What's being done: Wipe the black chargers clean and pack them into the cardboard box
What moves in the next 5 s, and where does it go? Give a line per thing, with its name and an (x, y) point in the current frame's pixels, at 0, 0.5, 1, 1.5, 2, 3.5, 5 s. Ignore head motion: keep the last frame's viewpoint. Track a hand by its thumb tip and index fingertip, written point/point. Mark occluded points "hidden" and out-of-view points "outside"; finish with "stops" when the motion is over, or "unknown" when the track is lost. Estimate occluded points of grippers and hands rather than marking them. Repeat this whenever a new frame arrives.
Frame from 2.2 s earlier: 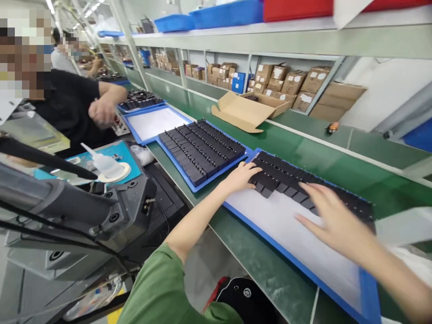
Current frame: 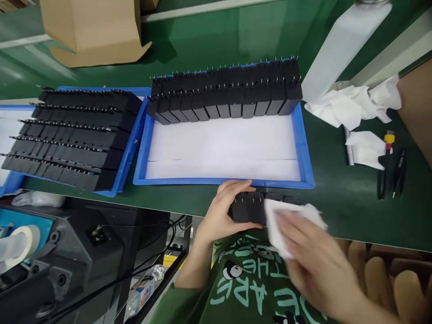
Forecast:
white wiping cloth: (289, 223) (249, 213) (252, 215) (250, 214) (250, 209) (291, 222) (355, 201)
left hand: (261, 223)/(252, 181) (248, 209)/(249, 178) (248, 210)/(251, 183) (249, 211)/(251, 183) (248, 210)/(251, 184) (273, 222)/(272, 186) (297, 264)/(305, 250)
right hand: (277, 246)/(257, 230) (266, 239)/(235, 223) (266, 241)/(233, 227) (267, 241)/(237, 228) (265, 245)/(235, 232) (301, 244)/(286, 229) (369, 215)/(361, 185)

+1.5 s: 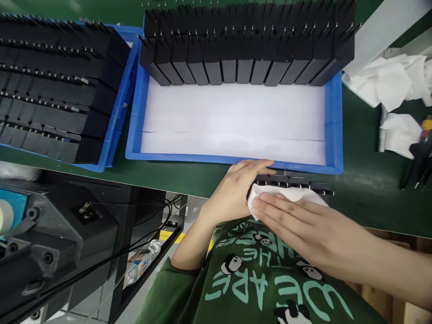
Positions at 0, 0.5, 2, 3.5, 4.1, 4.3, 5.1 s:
pair of black chargers: (265, 187) (268, 184) (273, 193) (262, 189) stops
white wiping cloth: (282, 199) (281, 193) (320, 209) (394, 193) (317, 181) (305, 173) (277, 173)
left hand: (268, 194)/(277, 163) (268, 193)/(279, 165) (296, 207)/(304, 168) (327, 252)/(334, 238) (330, 226)/(337, 216) (330, 221)/(321, 222) (319, 222)/(319, 218)
right hand: (291, 228)/(257, 212) (290, 232)/(255, 216) (320, 230)/(312, 216) (405, 205)/(412, 173) (347, 203)/(325, 162) (331, 203)/(303, 165) (308, 187)/(270, 170)

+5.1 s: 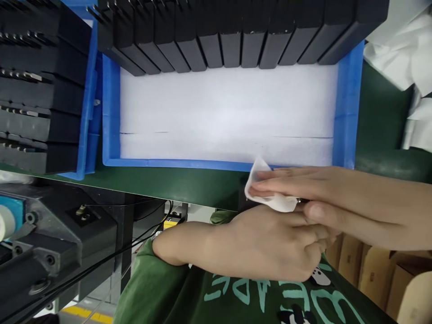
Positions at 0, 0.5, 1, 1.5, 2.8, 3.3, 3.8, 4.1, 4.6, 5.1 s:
pair of black chargers: (251, 196) (251, 196) (251, 196) (254, 203) (259, 198) (260, 205) (260, 205) (258, 202) (259, 220) (248, 239)
pair of black chargers: (305, 205) (305, 205) (305, 205) (305, 205) (305, 205) (305, 205) (305, 205) (301, 207) (328, 222) (341, 246)
white wiping cloth: (269, 187) (315, 195) (354, 208) (406, 226) (263, 216) (241, 240) (375, 188) stops
left hand: (318, 244)/(318, 235) (323, 249)/(335, 236) (340, 284)/(365, 278) (285, 239)/(271, 183) (256, 211)/(240, 165) (246, 212)/(232, 164) (267, 231)/(260, 184) (279, 217)/(272, 182) (291, 260)/(264, 194) (172, 265)/(247, 201)
right hand: (304, 210)/(258, 187) (348, 211)/(325, 189) unknown

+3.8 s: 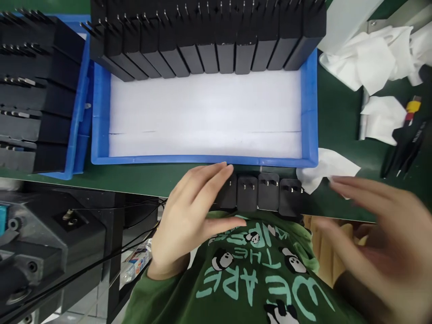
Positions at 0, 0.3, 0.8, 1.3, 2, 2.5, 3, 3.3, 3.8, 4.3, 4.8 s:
pair of black chargers: (237, 193) (238, 191) (231, 201) (222, 219) (229, 228) (234, 237) (216, 212) (243, 192) (239, 192) stops
pair of black chargers: (280, 194) (276, 193) (297, 203) (310, 230) (318, 233) (318, 228) (294, 208) (284, 199) (281, 197) stops
left hand: (243, 215)/(232, 170) (256, 203)/(248, 171) (255, 231)/(233, 176) (146, 237)/(220, 184) (153, 256)/(228, 190) (217, 228)/(234, 182) (258, 237)/(226, 187) (263, 210)/(253, 167) (245, 214)/(239, 172) (234, 211)/(234, 169) (224, 211)/(236, 180)

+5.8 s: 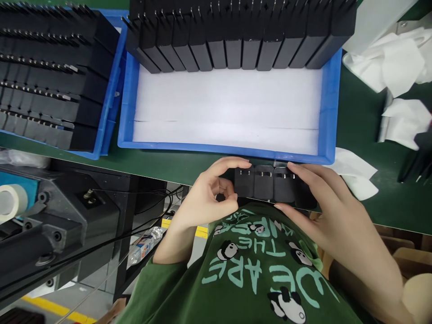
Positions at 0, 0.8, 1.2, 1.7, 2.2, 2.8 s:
left hand: (239, 198)/(251, 169) (236, 197)/(251, 167) (226, 204)/(238, 198) (231, 203)/(241, 197) (238, 201)/(241, 200) (238, 201)/(241, 202)
right hand: (285, 198)/(290, 165) (284, 198)/(289, 164) (272, 209)/(253, 200) (273, 207)/(252, 195) stops

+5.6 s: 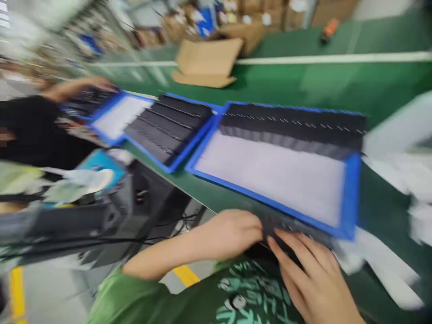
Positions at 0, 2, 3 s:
white wiping cloth: (378, 265) (269, 234) (379, 246)
left hand: (259, 237)/(262, 237) (273, 238)/(277, 207) (281, 260)/(287, 212)
right hand: (292, 265)/(271, 242) (269, 251)/(256, 241) (413, 283)/(412, 246)

